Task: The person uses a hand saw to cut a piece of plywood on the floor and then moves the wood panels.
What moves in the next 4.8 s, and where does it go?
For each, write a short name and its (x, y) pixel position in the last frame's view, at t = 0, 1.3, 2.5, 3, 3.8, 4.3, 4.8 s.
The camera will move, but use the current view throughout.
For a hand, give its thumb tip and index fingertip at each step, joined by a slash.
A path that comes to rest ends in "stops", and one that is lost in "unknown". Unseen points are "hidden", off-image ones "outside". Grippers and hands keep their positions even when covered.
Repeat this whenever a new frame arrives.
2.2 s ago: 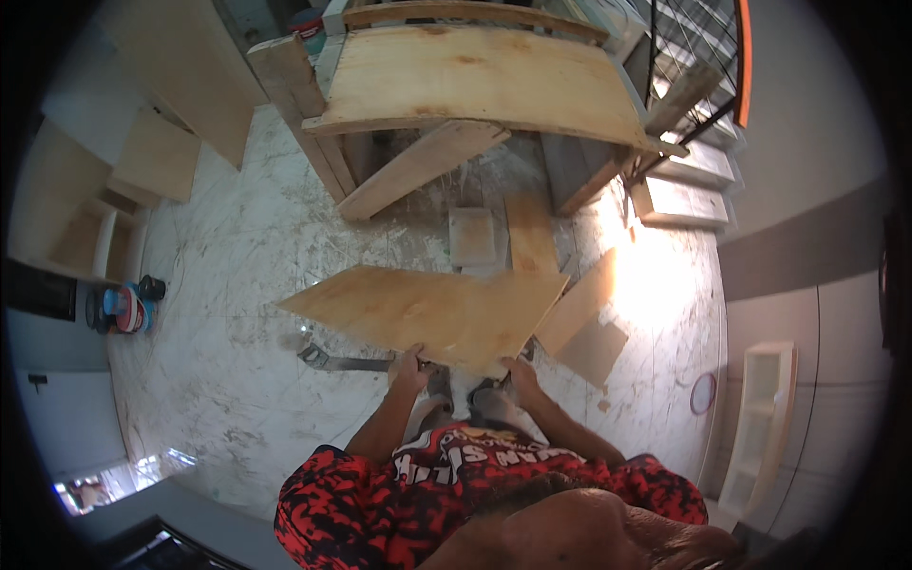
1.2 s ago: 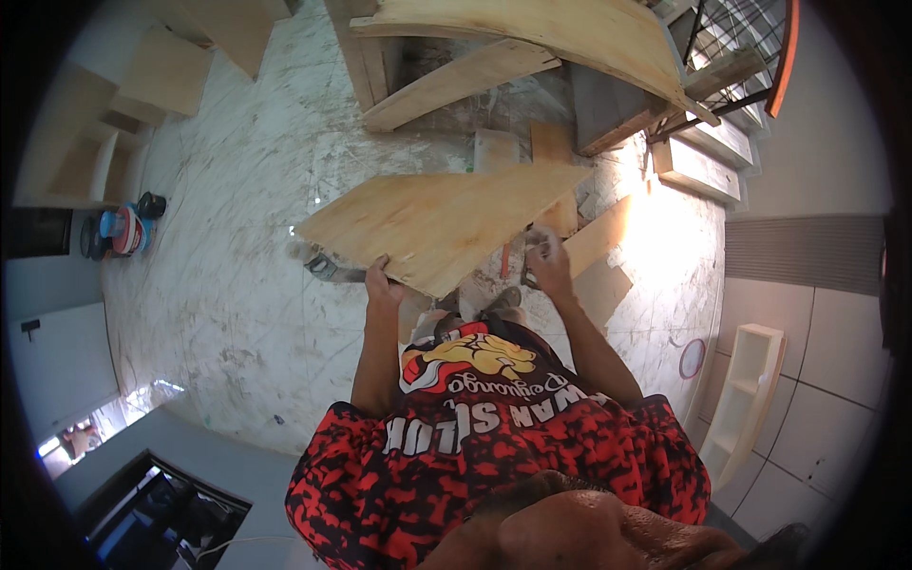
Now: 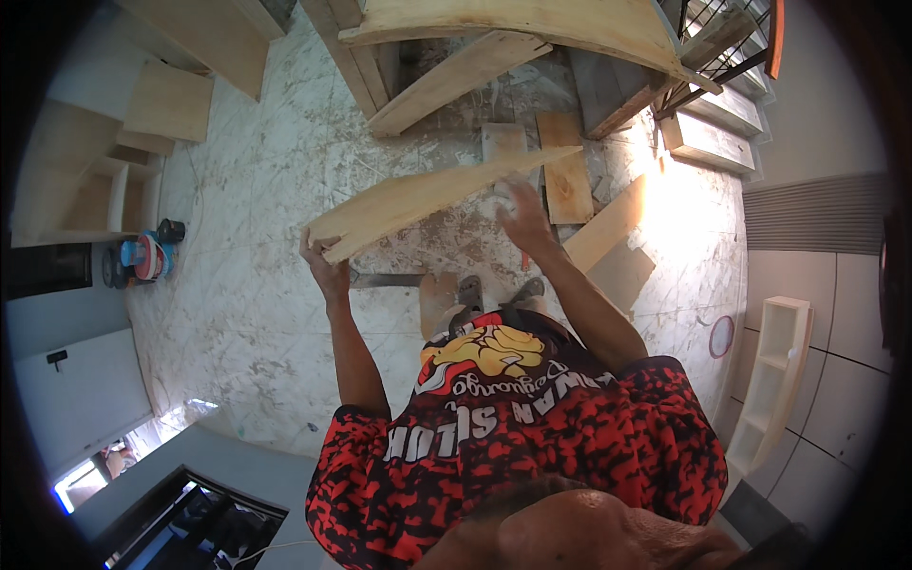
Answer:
large notched plywood sheet: (420, 199) (506, 145) (478, 184) (475, 173) (547, 136) (583, 116) (623, 250)
left hand: (346, 243)/(317, 232) (420, 180)/(402, 179) (412, 228)/(397, 207) (442, 211)/(451, 195) (448, 150)/(445, 150) (472, 158)/(473, 146) (567, 271)/(584, 256)
right hand: (501, 208)/(505, 185) (525, 216)/(518, 193) (563, 214)/(558, 210) (564, 195)/(558, 192) (601, 223)/(606, 221) (684, 198)/(680, 190) (722, 267)/(705, 258)

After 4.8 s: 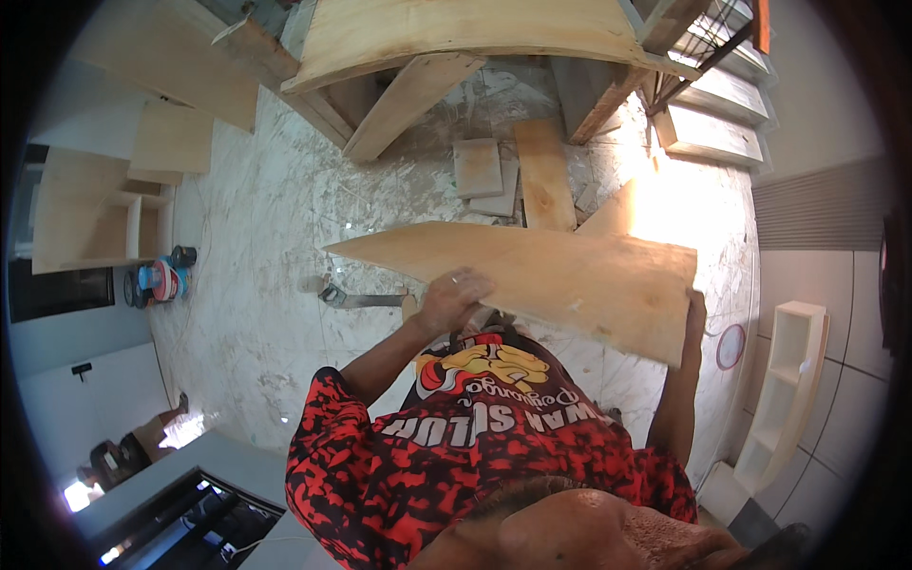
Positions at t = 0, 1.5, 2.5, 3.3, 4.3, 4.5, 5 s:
large notched plywood sheet: (549, 278) (478, 186) (460, 166) (485, 173) (463, 161) stops
hand saw: (528, 254) (528, 254) (533, 263) (548, 289) (528, 188) (525, 184) (521, 202)
left hand: (480, 304)/(492, 289) (406, 189)/(400, 186) (386, 181)/(375, 182) (486, 195)/(497, 184) (501, 184)/(496, 170) stops
right hand: (685, 288)/(666, 277) (498, 252)/(498, 244) (530, 301)/(532, 290) (536, 330)/(542, 328) (530, 209)/(536, 203) (527, 209)/(534, 202) (521, 223)/(528, 211)

